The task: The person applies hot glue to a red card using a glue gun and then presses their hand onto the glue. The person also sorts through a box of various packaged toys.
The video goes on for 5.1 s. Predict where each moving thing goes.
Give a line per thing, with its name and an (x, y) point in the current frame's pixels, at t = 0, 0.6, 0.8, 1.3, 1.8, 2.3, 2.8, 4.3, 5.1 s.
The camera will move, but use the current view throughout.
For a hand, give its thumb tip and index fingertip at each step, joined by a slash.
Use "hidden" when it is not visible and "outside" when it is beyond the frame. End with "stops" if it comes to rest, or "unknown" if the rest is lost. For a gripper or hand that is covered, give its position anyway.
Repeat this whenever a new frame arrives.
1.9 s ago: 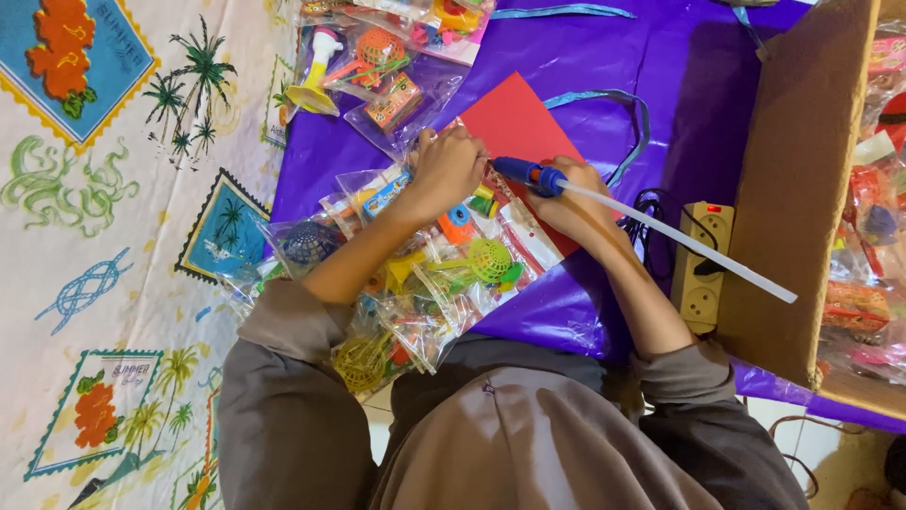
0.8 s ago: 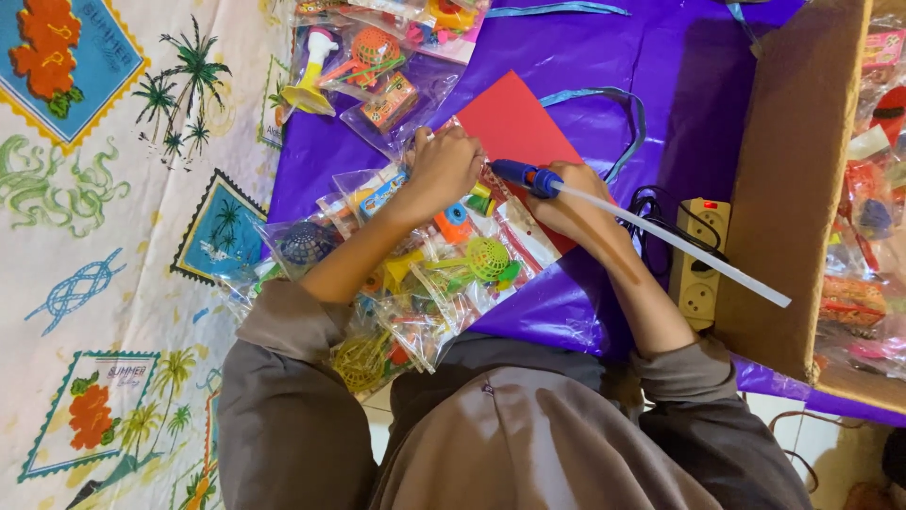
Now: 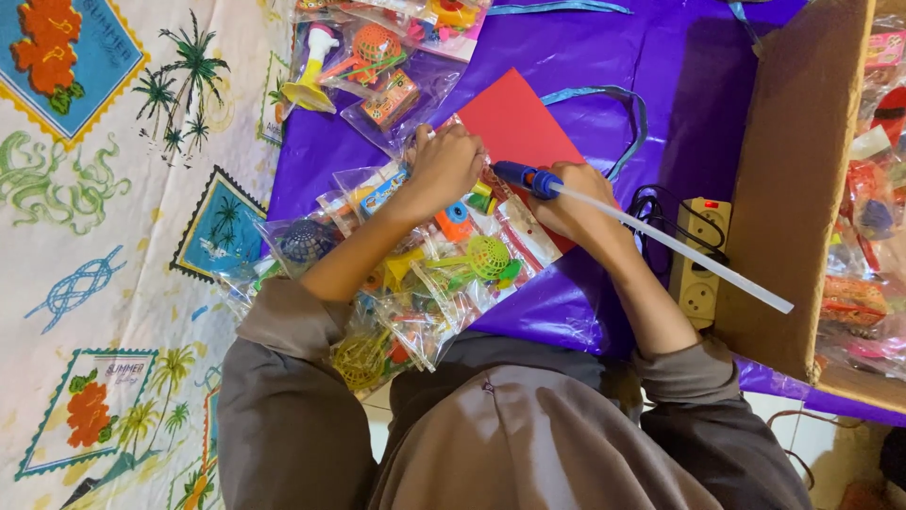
blue hot glue gun: (532, 178) (518, 205) (518, 207) (519, 186) (531, 160) (568, 140) (573, 151) (545, 203) (525, 177)
right hand: (532, 201)/(547, 202) (542, 224)/(540, 198) (542, 222)/(538, 196) (532, 206)/(526, 187) (525, 192)/(542, 165) (570, 166)/(573, 156) (567, 178)/(572, 166) (549, 220)/(546, 196) (538, 206)/(544, 203)

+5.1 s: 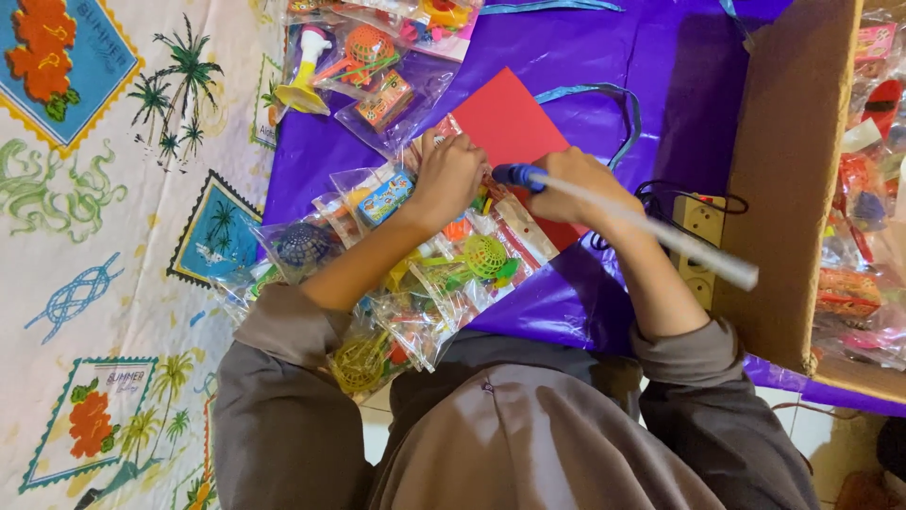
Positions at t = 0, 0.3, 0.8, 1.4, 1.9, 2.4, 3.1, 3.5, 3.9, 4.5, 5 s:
blue hot glue gun: (521, 176) (536, 157) (569, 141) (564, 182) (563, 181) (559, 180) (574, 194) stops
left hand: (482, 166)/(479, 169) (486, 171)/(483, 170) (481, 169)/(486, 164) (490, 183)/(483, 174) (484, 168)/(475, 155) (481, 176)/(468, 160) (458, 147)/(451, 136) (457, 156)/(455, 155) (455, 147)/(451, 158) (449, 136)/(447, 132) (456, 130)/(445, 138)
right hand: (534, 204)/(539, 200) (547, 186)/(564, 199) (573, 182)/(573, 144) (605, 209)/(579, 170) (599, 211)/(579, 165) (598, 212)/(578, 168) (496, 205)/(484, 171) (485, 209)/(487, 177) (587, 194)/(550, 165) (500, 198)/(491, 172) (492, 185)/(495, 175)

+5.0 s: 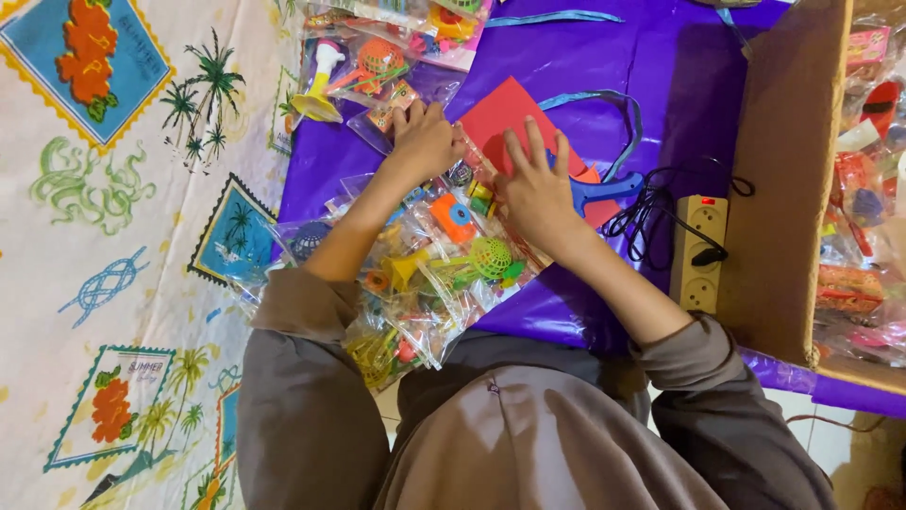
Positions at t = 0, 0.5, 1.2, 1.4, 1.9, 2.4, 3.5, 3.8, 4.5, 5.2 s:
left hand: (463, 134)/(452, 142) (464, 138)/(452, 145) (471, 152)/(452, 154) (471, 142)/(453, 146) (458, 122)/(440, 147) (462, 140)/(452, 155) (466, 137)/(450, 150) (465, 137)/(450, 144) (458, 125)/(449, 128) (815, 239)/(830, 221)
right hand: (498, 187)/(501, 177) (501, 207)/(489, 168) (503, 193)/(489, 169) (500, 189)/(489, 165) (494, 184)/(485, 163) (488, 179)/(487, 166) (504, 199)/(489, 171) (504, 194)/(494, 171) (604, 252)/(580, 214) (863, 295)/(863, 248)

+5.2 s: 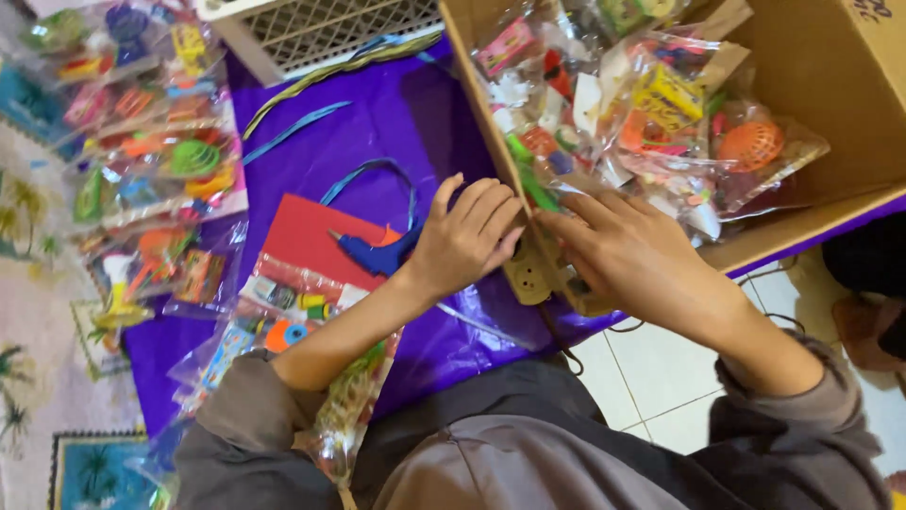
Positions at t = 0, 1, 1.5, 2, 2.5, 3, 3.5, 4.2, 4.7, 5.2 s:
clear packet of small round toys: hidden hidden hidden hidden hidden hidden (557, 192) (497, 233) (281, 299) (220, 347)
packaged bright green toy: (531, 173) (545, 152) (522, 130) (510, 128) (510, 128) (510, 128) (510, 128) (510, 128) (510, 128) hidden
left hand: (516, 223)/(516, 204) (536, 255)/(533, 200) (533, 257)/(529, 205) (534, 254)/(530, 203) (537, 255)/(532, 203) (536, 261)/(533, 207) (536, 259)/(532, 205) (472, 239)/(475, 235) (276, 327)/(238, 300) (208, 327)/(207, 330)
right hand: (566, 248)/(541, 216) (598, 145)/(578, 130) (565, 151)/(559, 135) (538, 200)/(543, 198) (552, 205)/(551, 202) (544, 205)/(547, 206) (570, 187)/(569, 192) (490, 216)/(488, 185) (326, 300)/(322, 252) (318, 260)/(279, 249)

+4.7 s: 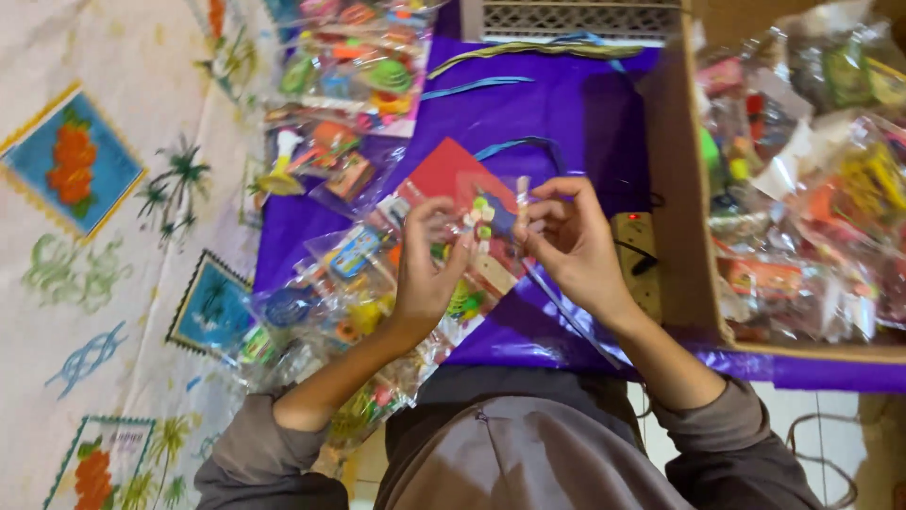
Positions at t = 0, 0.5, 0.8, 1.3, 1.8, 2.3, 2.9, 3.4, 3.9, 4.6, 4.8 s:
blue hot glue gun: (498, 217) (498, 217) (505, 222) (493, 207) (481, 184) (457, 189) (456, 187) stops
clear packet of small round toys: (483, 217) (408, 236) (376, 209) (376, 203) (384, 209) (388, 208) (391, 205) stops
left hand: (467, 238)/(448, 202) (410, 216)/(403, 219) (365, 191)/(369, 192) (361, 189)/(367, 193) (393, 208)/(391, 206) (399, 213)/(393, 198) stops
right hand: (518, 234)/(537, 190) (507, 200)/(486, 176) (544, 236)/(516, 208) (485, 230)/(481, 195) (469, 200)/(470, 189) (459, 206)/(455, 192) (461, 205)/(455, 184) (462, 207)/(452, 181) (461, 205)/(454, 180) (465, 207)/(458, 181) (458, 200)/(462, 182)

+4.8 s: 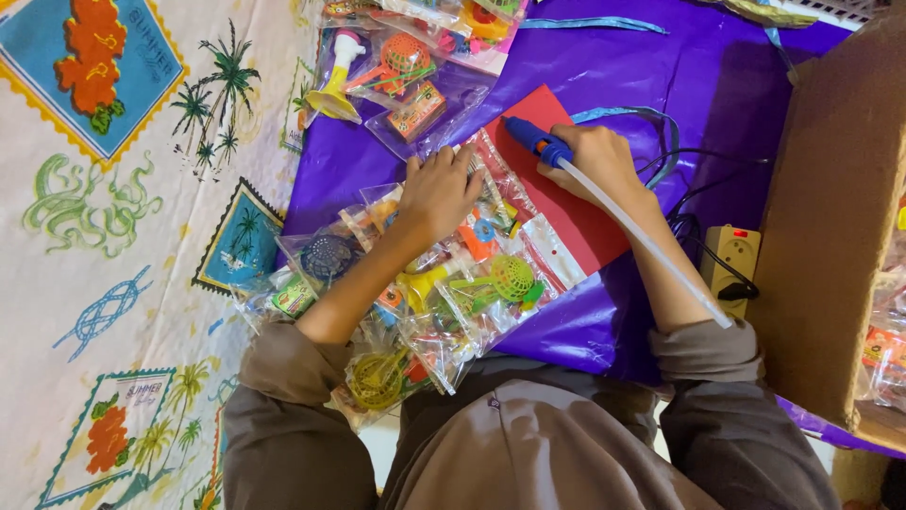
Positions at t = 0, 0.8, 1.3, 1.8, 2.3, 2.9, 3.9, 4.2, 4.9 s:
blue hot glue gun: (539, 143) (542, 142) (544, 142) (549, 139) (581, 120) (553, 127) (541, 134) (540, 135) (606, 131)
clear packet of small round toys: (469, 159) (469, 159) (471, 160) (473, 159) (472, 161) (506, 139) (505, 151) stops
left hand: (480, 174)/(470, 150) (480, 173)/(470, 148) (482, 173)/(470, 147) (481, 172)/(471, 148) (472, 158)/(467, 140) (497, 131)/(496, 110) (491, 132)/(498, 124) (500, 142)/(482, 142) (496, 142)/(501, 120)
right hand: (546, 171)/(555, 151) (545, 169)/(560, 159) (546, 167)/(563, 163) (547, 166)/(567, 167) (569, 159)/(585, 161) (541, 164)/(549, 149) (549, 162)/(551, 163) (551, 171)/(551, 161) (579, 144)/(569, 152)

